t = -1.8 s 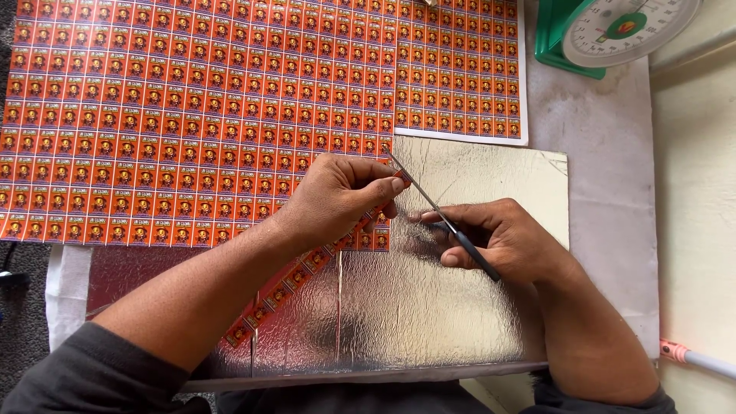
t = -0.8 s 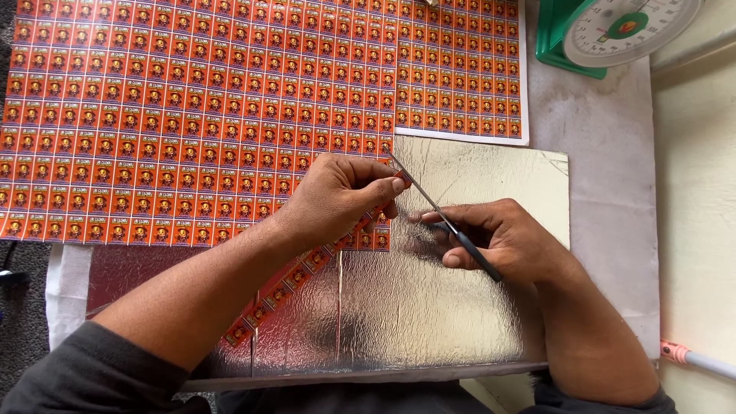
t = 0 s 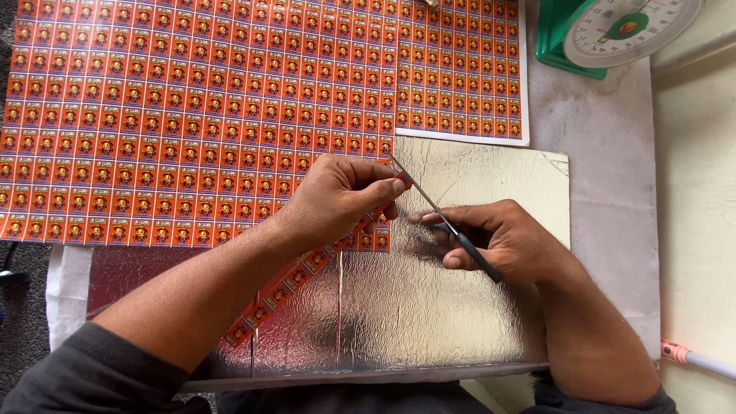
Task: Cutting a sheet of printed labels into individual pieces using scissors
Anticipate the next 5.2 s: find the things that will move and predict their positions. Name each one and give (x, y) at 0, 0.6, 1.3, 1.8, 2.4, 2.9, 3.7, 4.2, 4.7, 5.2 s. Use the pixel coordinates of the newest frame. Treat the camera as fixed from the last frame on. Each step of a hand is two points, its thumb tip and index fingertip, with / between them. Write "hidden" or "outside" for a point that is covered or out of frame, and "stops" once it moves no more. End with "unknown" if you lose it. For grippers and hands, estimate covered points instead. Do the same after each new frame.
black-handled scissors: (445, 221) (444, 221) (443, 219) (460, 182) (491, 166) (479, 198) (447, 218) stops
strip of orange labels: (317, 260) (316, 260) (315, 260) (318, 275) (326, 259) (340, 240) stops
left hand: (397, 184)/(404, 185) (397, 186)/(404, 186) (395, 186)/(402, 186) (415, 232)/(428, 188) (408, 215)/(418, 200) (392, 186)/(403, 172) (397, 193)/(411, 173) stops
right hand: (438, 260)/(423, 217) (437, 261)/(421, 217) (431, 265)/(418, 220) (428, 229)/(437, 186) (460, 196)/(471, 166) (469, 232)/(462, 200) (437, 254)/(424, 216) stops

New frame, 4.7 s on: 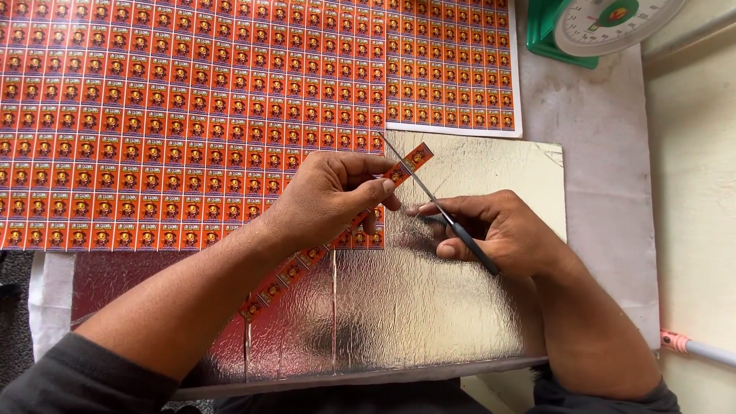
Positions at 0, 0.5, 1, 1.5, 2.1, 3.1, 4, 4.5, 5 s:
strip of orange labels: (337, 239) (338, 240) (338, 240) (336, 240) (337, 241) (323, 249) stops

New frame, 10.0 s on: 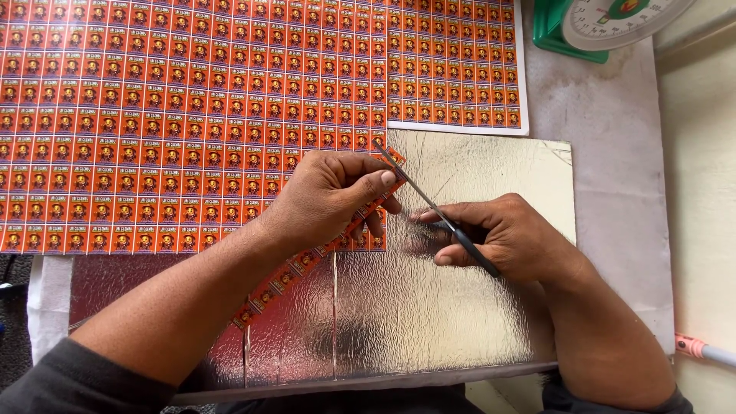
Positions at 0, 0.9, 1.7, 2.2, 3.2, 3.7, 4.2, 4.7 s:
black-handled scissors: (439, 214) (472, 164) (441, 215) stops
strip of orange labels: (319, 251) (321, 253) (331, 242) stops
left hand: (389, 175)/(398, 181) (398, 202)/(404, 207) (393, 182)/(405, 184) stops
right hand: (431, 260)/(418, 217) (448, 209)/(453, 174) (433, 255)/(417, 211) stops

